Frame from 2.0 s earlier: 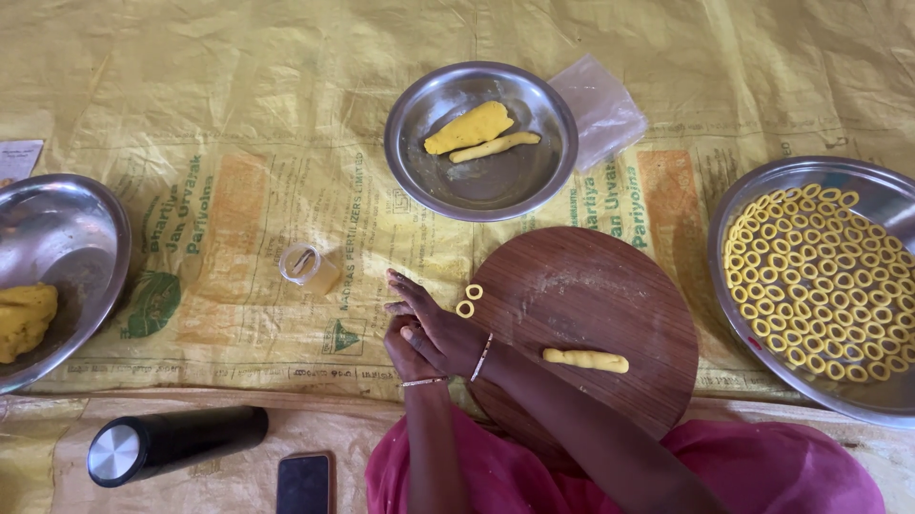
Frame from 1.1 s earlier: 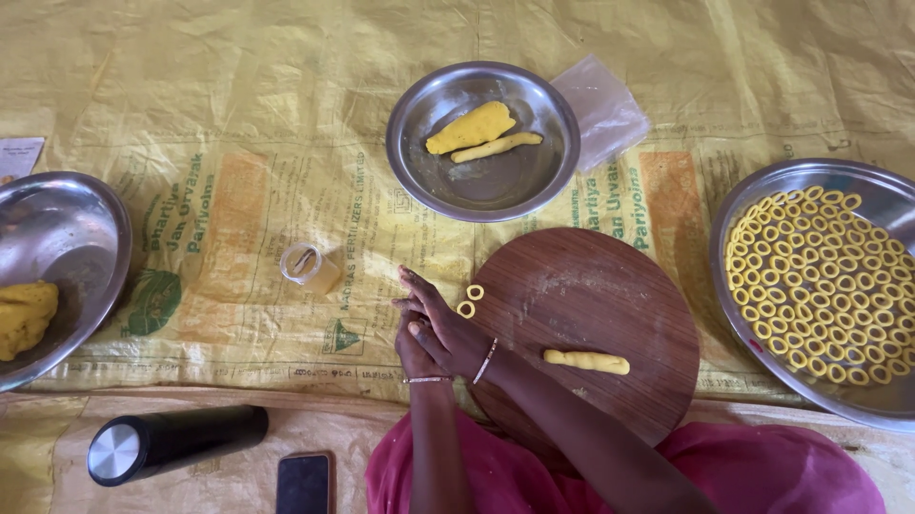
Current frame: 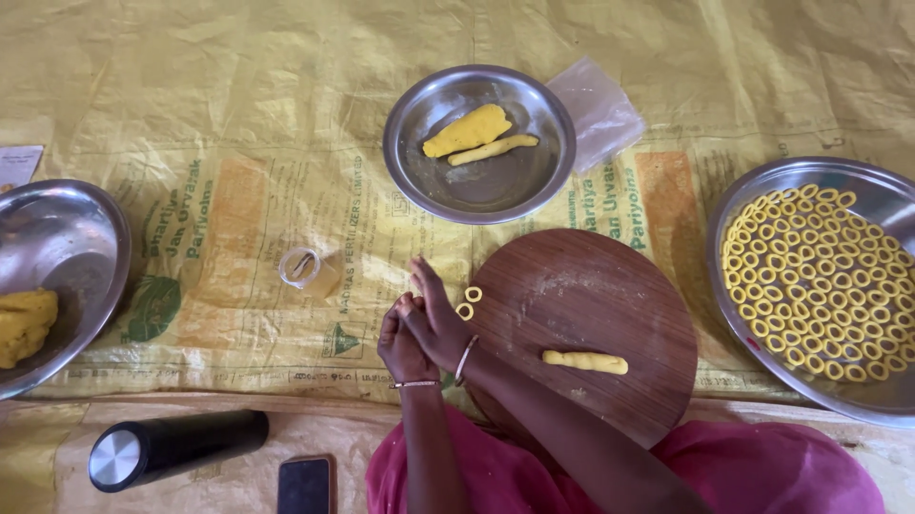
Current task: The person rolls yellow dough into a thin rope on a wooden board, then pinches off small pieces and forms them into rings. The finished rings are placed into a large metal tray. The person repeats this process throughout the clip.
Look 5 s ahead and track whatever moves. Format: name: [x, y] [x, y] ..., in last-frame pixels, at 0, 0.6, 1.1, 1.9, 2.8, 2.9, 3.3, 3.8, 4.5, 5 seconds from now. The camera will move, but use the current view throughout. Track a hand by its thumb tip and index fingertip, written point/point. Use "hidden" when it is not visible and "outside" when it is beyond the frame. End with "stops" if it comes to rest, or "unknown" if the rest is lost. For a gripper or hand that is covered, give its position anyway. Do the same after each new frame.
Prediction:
left hand: [404, 306]/[408, 299] [395, 303]/[401, 299] [367, 316]/[388, 275] [413, 305]/[403, 294] [583, 340]/[579, 315] [585, 340]/[581, 315] [589, 341]/[584, 317] [588, 342]/[583, 318] [583, 339]/[576, 314] [570, 334]/[561, 305]
right hand: [406, 301]/[418, 257] [417, 307]/[411, 295] [398, 310]/[388, 281] [545, 317]/[538, 317] [686, 329]/[673, 322] [683, 324]/[672, 326] [690, 324]/[697, 335] [692, 327]/[697, 333] [712, 335]/[709, 333] [703, 341]/[697, 335]

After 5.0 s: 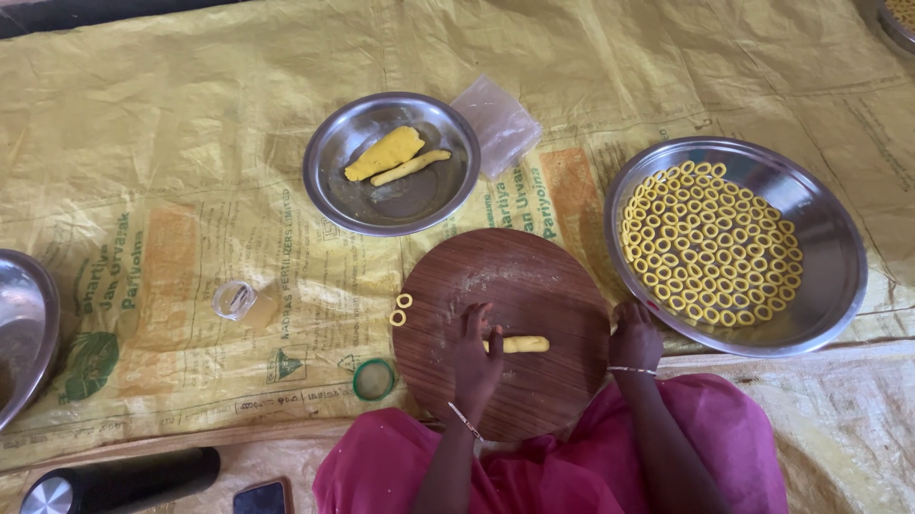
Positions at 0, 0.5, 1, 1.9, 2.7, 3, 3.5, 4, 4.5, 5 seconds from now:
yellow dough rope: [518, 344] [518, 344] [518, 344] [518, 344] [517, 294] [520, 342] [517, 309] [527, 352] [515, 301] [520, 337]
left hand: [499, 327]/[488, 302] [498, 327]/[486, 302] [500, 329]/[487, 302] [499, 329]/[486, 305] [438, 306]/[446, 295] [438, 304]/[452, 294] stops
right hand: [624, 319]/[618, 314] [623, 315]/[624, 307] [617, 316]/[621, 316] [611, 323]/[615, 285] [478, 269]/[488, 233] [494, 377]/[489, 335] [490, 302]/[492, 261] [520, 384]/[514, 341] [468, 310]/[464, 271] [500, 372]/[500, 333]

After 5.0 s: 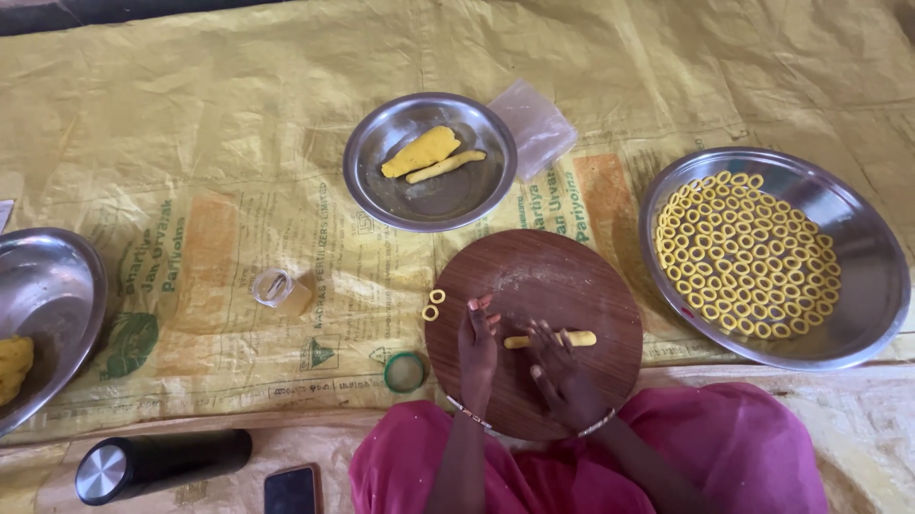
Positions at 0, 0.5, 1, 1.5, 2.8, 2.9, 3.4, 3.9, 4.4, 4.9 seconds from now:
yellow dough rope: [550, 340] [548, 306] [547, 314] [552, 338] [553, 335] [551, 326] [554, 339] [553, 329] [553, 316] [552, 312]
right hand: [532, 374]/[532, 334] [493, 325]/[499, 283] [494, 336]/[495, 302] [498, 388]/[500, 345] [500, 378]/[503, 336] [499, 362]/[501, 326] [502, 383]/[509, 341] [503, 368]/[508, 331] [501, 339]/[506, 304] [501, 335]/[509, 297]

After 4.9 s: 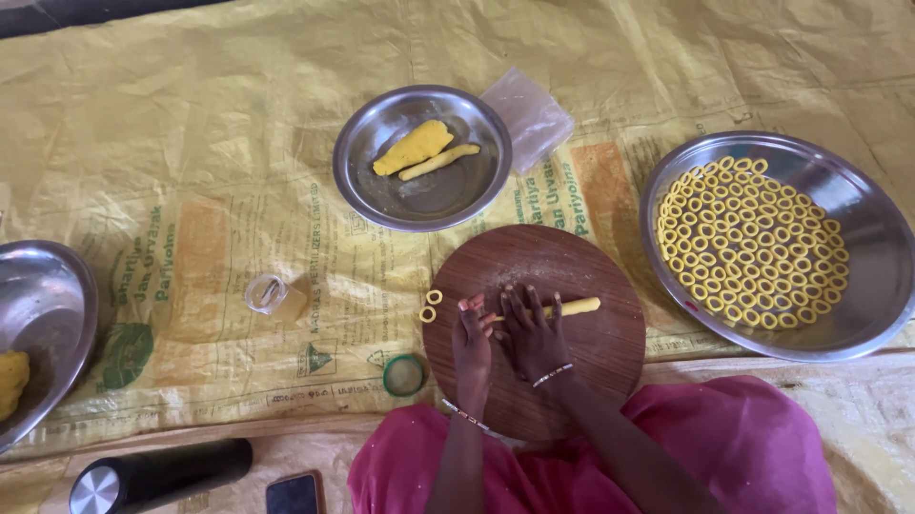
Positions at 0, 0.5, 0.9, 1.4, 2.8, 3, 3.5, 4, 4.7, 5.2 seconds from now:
yellow dough rope: [550, 310] [553, 320] [556, 332] [556, 323] [561, 324] [560, 325] [562, 329] [564, 319] [563, 334] [562, 323]
right hand: [499, 335]/[506, 296] [504, 350]/[510, 311] [511, 377]/[517, 334] [507, 353]/[516, 311] [524, 362]/[525, 322] [517, 363]/[523, 322] [523, 374]/[527, 332] [521, 357]/[529, 315] [529, 379]/[537, 334] [525, 354]/[536, 314]

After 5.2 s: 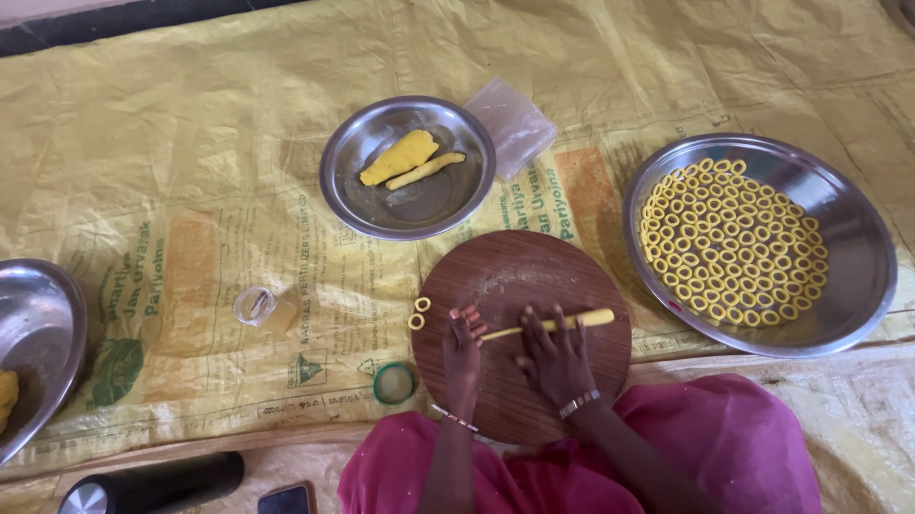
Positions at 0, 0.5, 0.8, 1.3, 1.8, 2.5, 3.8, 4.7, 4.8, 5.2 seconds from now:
yellow dough rope: [550, 326] [547, 311] [554, 334] [549, 314] [550, 316] [553, 313] [557, 319] [564, 339] [560, 323] [563, 335]
left hand: [453, 312]/[471, 307] [453, 312]/[474, 307] [457, 312]/[476, 307] [457, 313]/[474, 307] [456, 315]/[475, 309] [454, 313]/[473, 308] [455, 312]/[473, 308] [459, 313]/[471, 308] [458, 313]/[470, 308] [485, 330]/[475, 312]
right hand: [515, 357]/[525, 317] [514, 328]/[522, 290] [537, 370]/[539, 330] [518, 330]/[526, 291] [518, 329]/[533, 289] [523, 329]/[539, 289] [530, 344]/[545, 301] [539, 381]/[556, 333] [537, 348]/[553, 305] [542, 370]/[556, 326]

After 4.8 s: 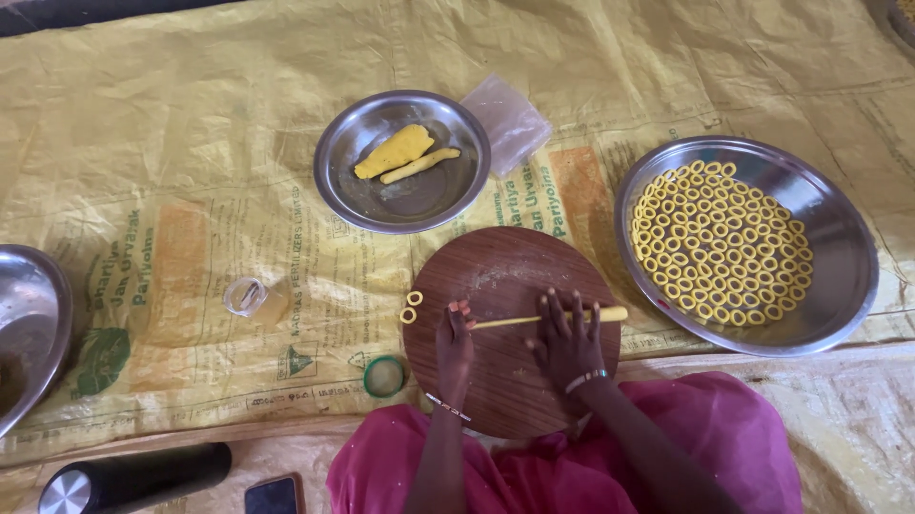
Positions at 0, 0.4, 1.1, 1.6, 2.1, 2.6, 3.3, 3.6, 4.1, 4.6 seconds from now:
yellow dough rope: [552, 317] [555, 329] [528, 301] [526, 295] [526, 295] [527, 297] [530, 298] [531, 298] [532, 299] [543, 294]
left hand: [452, 306]/[464, 302] [478, 324]/[469, 305] [458, 327]/[456, 319] [475, 324]/[479, 329] [480, 317]/[491, 321] [483, 323]/[498, 328] [485, 316]/[489, 311] [487, 323]/[489, 313] [490, 324]/[490, 320] [491, 325]/[484, 316]
right hand: [529, 342]/[546, 300] [534, 363]/[548, 321] [583, 300]/[576, 279] [503, 355]/[506, 328] [501, 340]/[500, 322] [519, 337]/[508, 326] [508, 329]/[503, 317] [509, 329]/[501, 317] [507, 334]/[502, 321] [505, 330]/[499, 308]

